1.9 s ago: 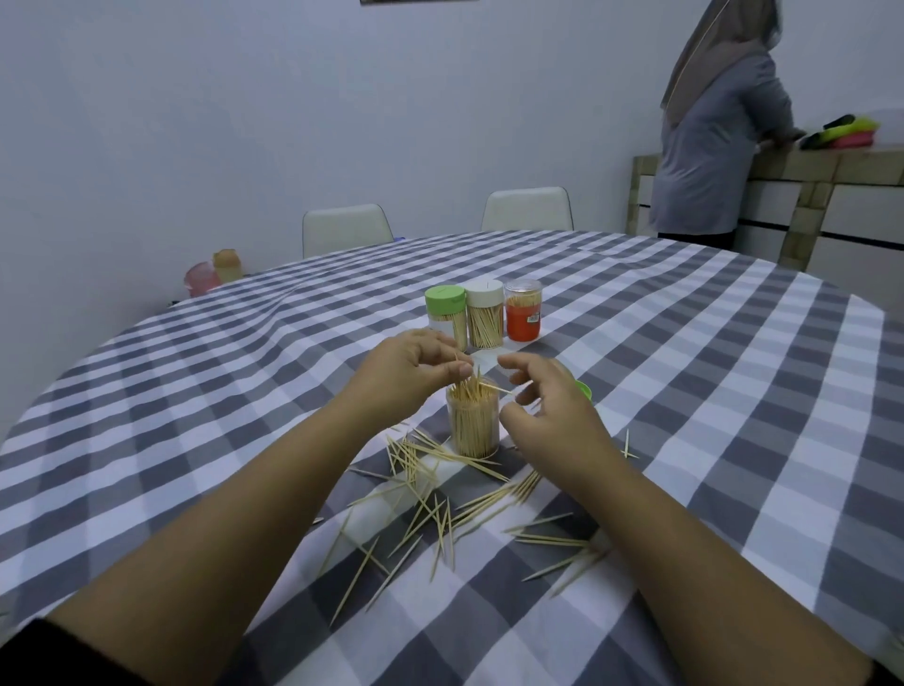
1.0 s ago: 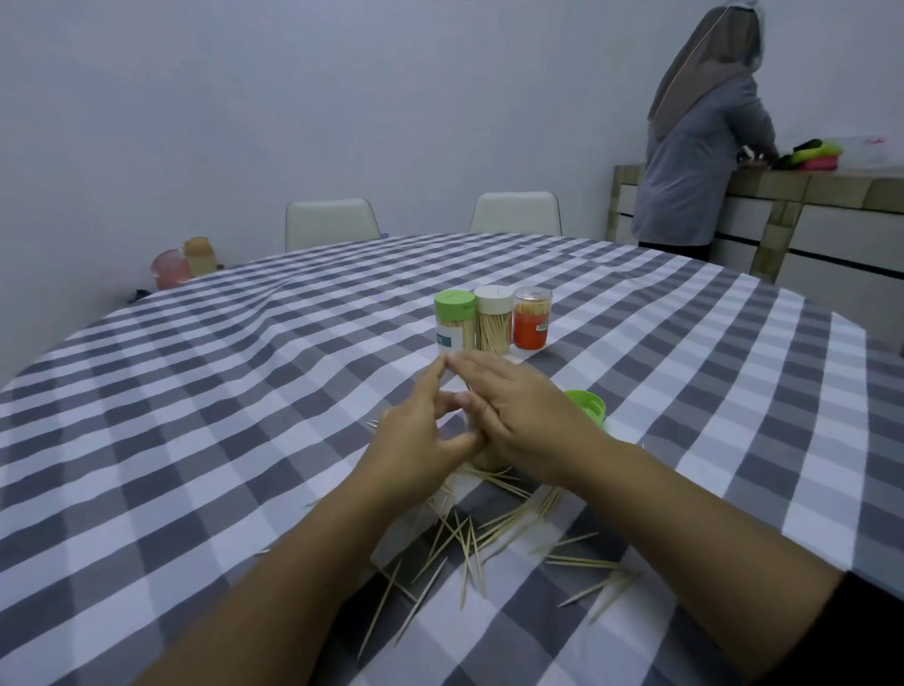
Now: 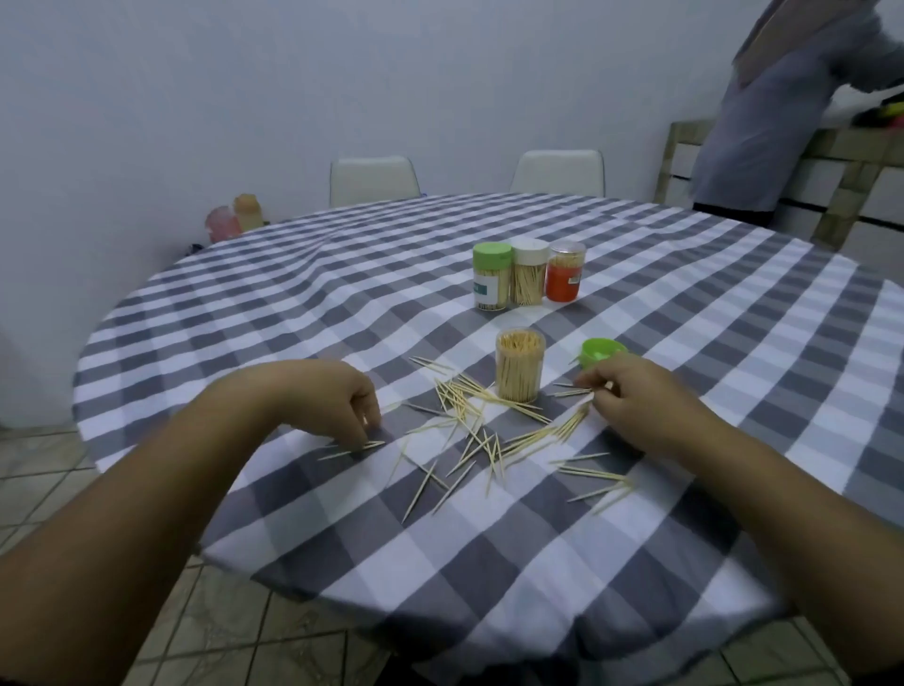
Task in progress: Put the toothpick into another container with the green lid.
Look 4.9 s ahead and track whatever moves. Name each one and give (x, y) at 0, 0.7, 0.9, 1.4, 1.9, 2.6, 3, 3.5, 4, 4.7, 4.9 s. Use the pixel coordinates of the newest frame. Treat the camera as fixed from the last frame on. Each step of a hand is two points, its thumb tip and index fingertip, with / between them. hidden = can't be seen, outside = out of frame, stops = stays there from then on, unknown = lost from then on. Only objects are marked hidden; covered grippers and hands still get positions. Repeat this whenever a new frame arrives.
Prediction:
open clear toothpick container: (518, 365) (518, 365) (518, 365) (518, 365) (518, 365) (519, 361) (543, 358) (543, 358) (520, 363) stops
bunch of wooden toothpicks: hidden hidden hidden (441, 397) (441, 401) (457, 395) (487, 399) (471, 363) (464, 295) (517, 326) (520, 326)
left hand: (366, 442)/(376, 431) (389, 399)/(390, 379) (392, 392)/(389, 393) (421, 409)/(439, 397) (405, 455)/(414, 452) (437, 389)/(474, 358) (466, 385)/(508, 370) (452, 365)/(467, 358) (462, 289)/(476, 284) (519, 302)/(531, 311) (525, 309)/(538, 323)
right hand: (594, 384)/(566, 376) (435, 500)/(386, 496) (432, 485)/(416, 485) (505, 412)/(473, 407) (467, 449)/(467, 446) (485, 384)/(546, 300) (515, 366)/(576, 296) (515, 369)/(570, 300) (498, 378)/(542, 304) stops

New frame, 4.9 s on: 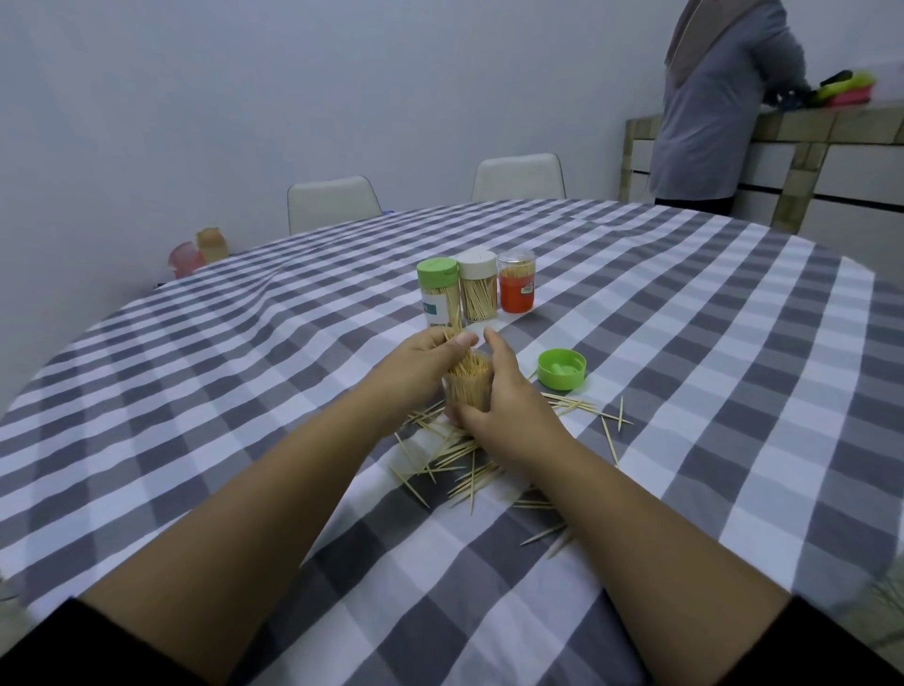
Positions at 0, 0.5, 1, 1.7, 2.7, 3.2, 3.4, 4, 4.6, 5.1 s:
left hand: (468, 328)/(484, 341) (451, 280)/(491, 332) (462, 309)/(489, 321) (474, 322)/(490, 330) (416, 391)/(405, 405) (381, 394)/(401, 381) (373, 397)/(401, 385) (428, 432)/(437, 426) (406, 494)/(429, 450) (450, 460)/(464, 450)
right hand: (442, 400)/(484, 318) (442, 401)/(481, 317) (443, 395)/(464, 314) (448, 395)/(494, 306) (621, 423)/(622, 415) (558, 398)/(547, 379) (554, 381)/(534, 365) (526, 404)/(533, 407) (604, 438)/(586, 435) (527, 440)/(525, 438)

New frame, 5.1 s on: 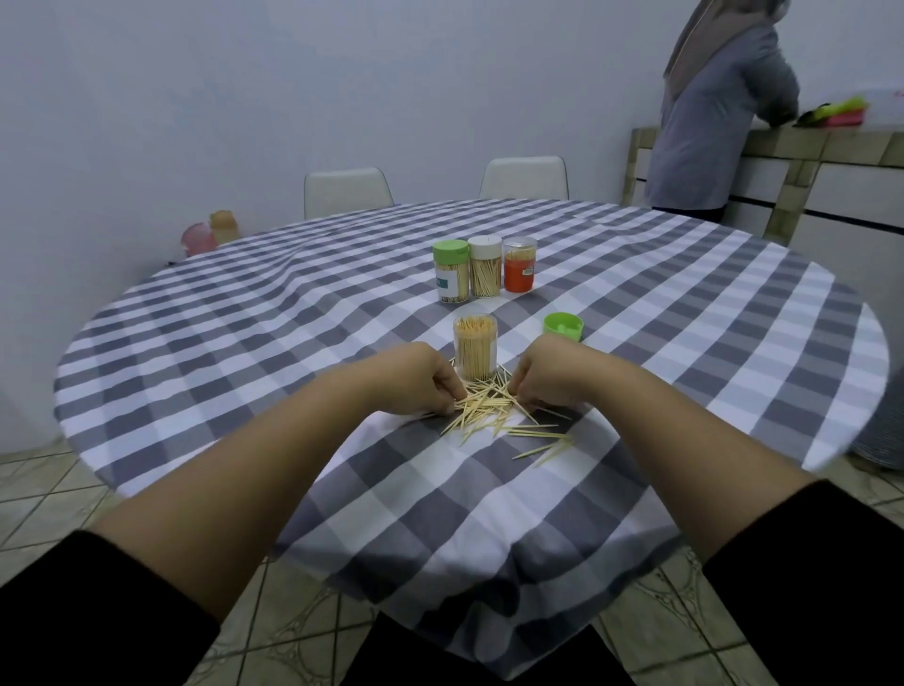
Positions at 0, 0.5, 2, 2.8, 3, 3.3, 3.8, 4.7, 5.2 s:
open clear toothpick container: (476, 347) (476, 347) (507, 339) (487, 350) stops
bunch of wooden toothpicks: (483, 400) (477, 398) (468, 367) (471, 279) (474, 296) (477, 305) (491, 310) (478, 307) (480, 322)
left hand: (457, 400)/(468, 396) (470, 415)/(457, 400) (457, 371)/(480, 336) (474, 282)/(489, 271) (483, 301)/(496, 291) (485, 308)/(497, 301) (491, 306)/(503, 305) (464, 310)/(476, 307) (491, 352)/(476, 299)
right hand: (521, 389)/(519, 391) (510, 372)/(508, 393) (494, 352)/(534, 292) (475, 360)/(504, 298) (475, 358)/(502, 295) (475, 348)/(494, 298) (504, 307)/(519, 274) (467, 286)/(466, 255) (472, 288)/(463, 278)

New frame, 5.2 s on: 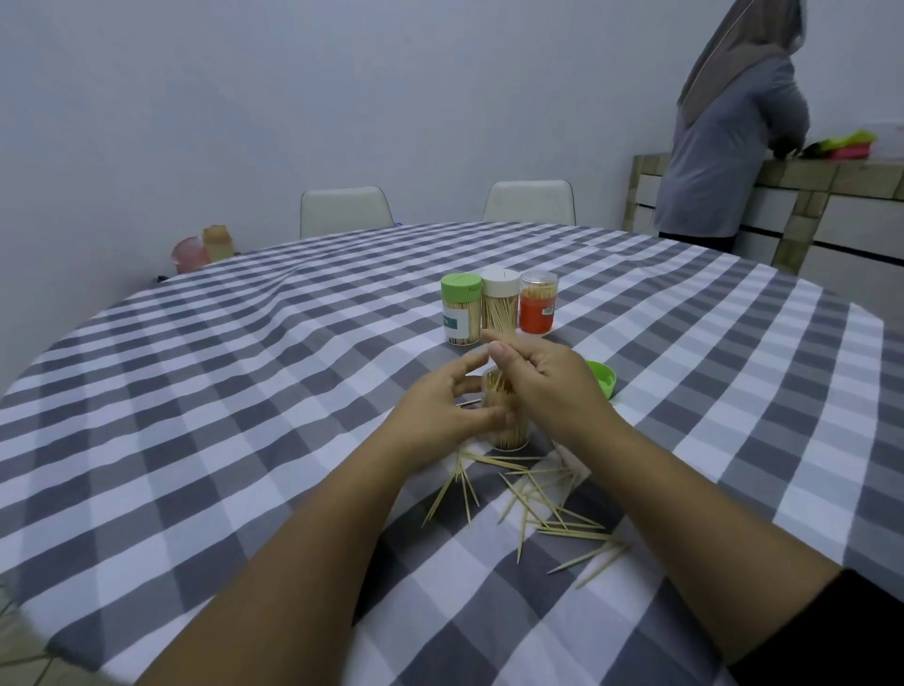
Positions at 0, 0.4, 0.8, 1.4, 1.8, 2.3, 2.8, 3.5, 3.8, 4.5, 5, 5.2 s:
bunch of wooden toothpicks: hidden hidden (549, 510) (549, 510) (549, 510) (549, 510) (547, 504) (530, 472) (517, 462) (515, 464) (546, 347) (542, 309)
small bunch of wooden toothpicks: hidden hidden (457, 479) (457, 479) (457, 479) (462, 488) (480, 512) (493, 512) (479, 511) (494, 480) (456, 432) (442, 415)
left hand: (513, 416)/(494, 347) (511, 413)/(497, 359) (519, 409)/(515, 342) (463, 365)/(462, 345) (458, 410)/(465, 415) (463, 437)/(465, 440) (489, 469)/(480, 472) (534, 527)/(488, 476) (488, 486)/(493, 463) (462, 480)/(454, 461) (442, 458)/(442, 438) (426, 432)/(430, 417)
right hand: (493, 339)/(480, 324) (483, 353)/(465, 329) (554, 321)/(518, 327) (554, 388)/(544, 395) (560, 425)/(543, 429) (562, 461)/(546, 461) (570, 547)/(552, 478) (550, 493)/(555, 484) (525, 468)/(523, 442) (531, 453)/(517, 444) (552, 363)/(533, 373) (540, 313)/(522, 317)

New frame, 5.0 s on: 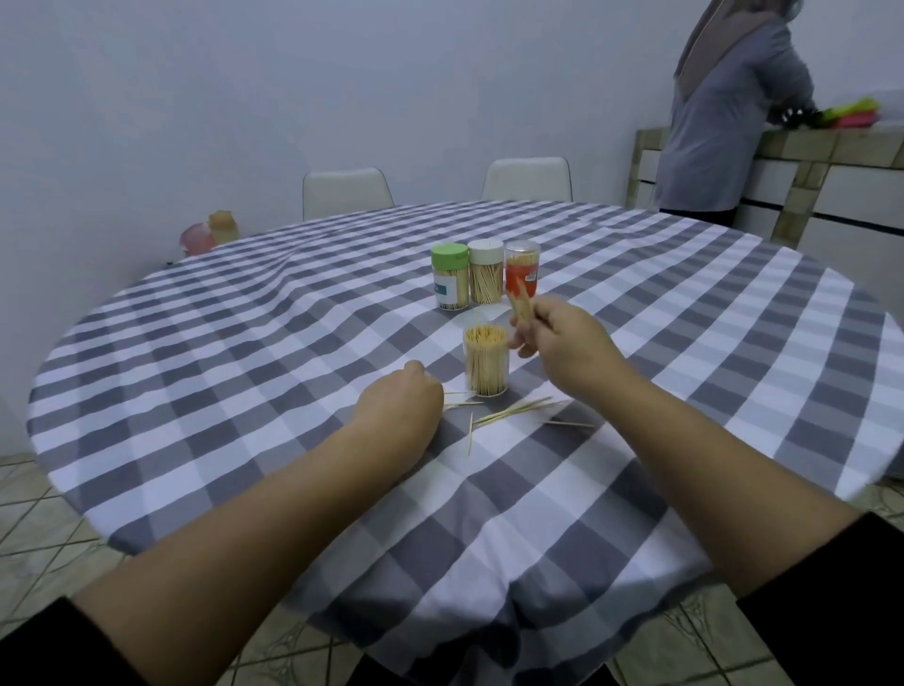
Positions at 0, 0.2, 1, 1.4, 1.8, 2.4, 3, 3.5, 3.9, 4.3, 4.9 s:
open clear toothpick container: (486, 361) (486, 361) (486, 361) (486, 361) (486, 361) (489, 364) (488, 382) (488, 372) (483, 374) (486, 359) (509, 352)
bunch of wooden toothpicks: (521, 304) (517, 270) (493, 329) (495, 327) (495, 333) (491, 333) hidden hidden hidden hidden hidden
small bunch of wooden toothpicks: (438, 375) (427, 362) (467, 312) (472, 318) (476, 324) hidden hidden hidden hidden hidden hidden
left hand: (430, 402)/(431, 387) (415, 380)/(420, 369) (462, 292)/(479, 294) (478, 302)/(488, 302) (485, 316)/(501, 318) (491, 351)/(474, 299) (498, 364)/(491, 335) (500, 367)/(489, 332) (493, 361)/(488, 327) (492, 362)/(479, 323) (464, 370)/(467, 374)
right hand: (523, 315)/(506, 324) (512, 271)/(495, 275) (501, 297)/(488, 310) (515, 279)/(489, 323) (500, 286)/(491, 301) (500, 279)/(494, 275) (470, 316)/(460, 289) (474, 312)/(465, 289) (472, 331)/(462, 308) (488, 311)/(478, 308) (496, 348)/(515, 289)

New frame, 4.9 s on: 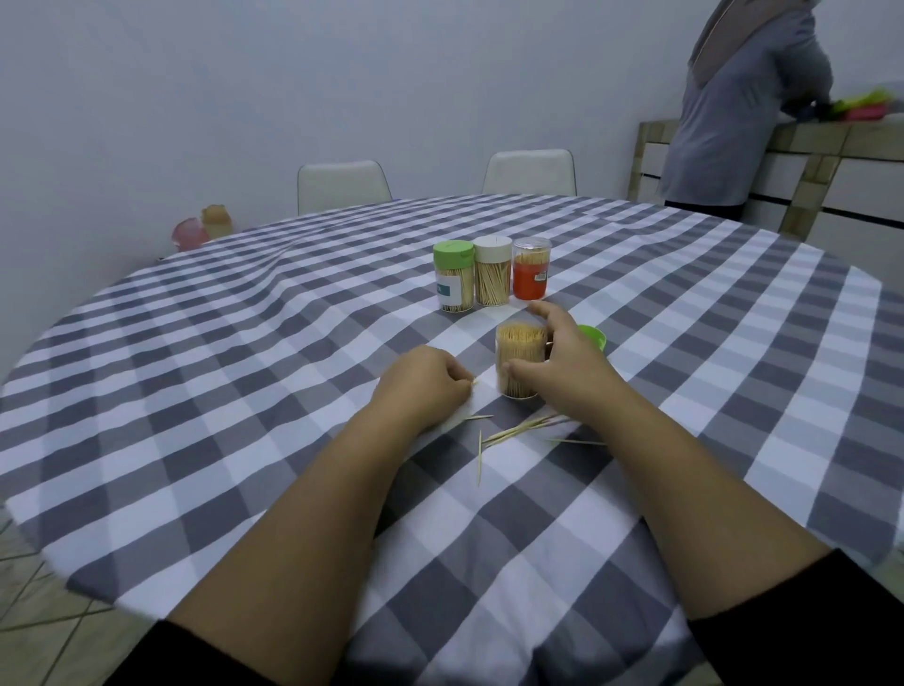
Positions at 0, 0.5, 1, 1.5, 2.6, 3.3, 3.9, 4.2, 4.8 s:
open clear toothpick container: (520, 361) (520, 361) (549, 361) (549, 362) (550, 353) (548, 364) stops
thin bundle of wooden toothpicks: (516, 430) (516, 430) (518, 426) (528, 427) (569, 418) (528, 426) (536, 428) (542, 425) (545, 416)
left hand: (470, 380)/(473, 383) (468, 411)/(470, 410) (531, 401)/(510, 406) (507, 436)/(491, 434) (589, 418)/(577, 414) (530, 437)/(520, 411) (524, 427)/(526, 407) (529, 421)/(526, 408) (516, 427)/(515, 406)
right hand: (506, 357)/(526, 291) (509, 359)/(529, 294) (538, 366)/(564, 305) (541, 369)/(570, 308) (553, 366)/(575, 315) (584, 418)/(586, 407) (586, 422)/(581, 430) (551, 417)/(550, 422) (531, 384)/(568, 298)

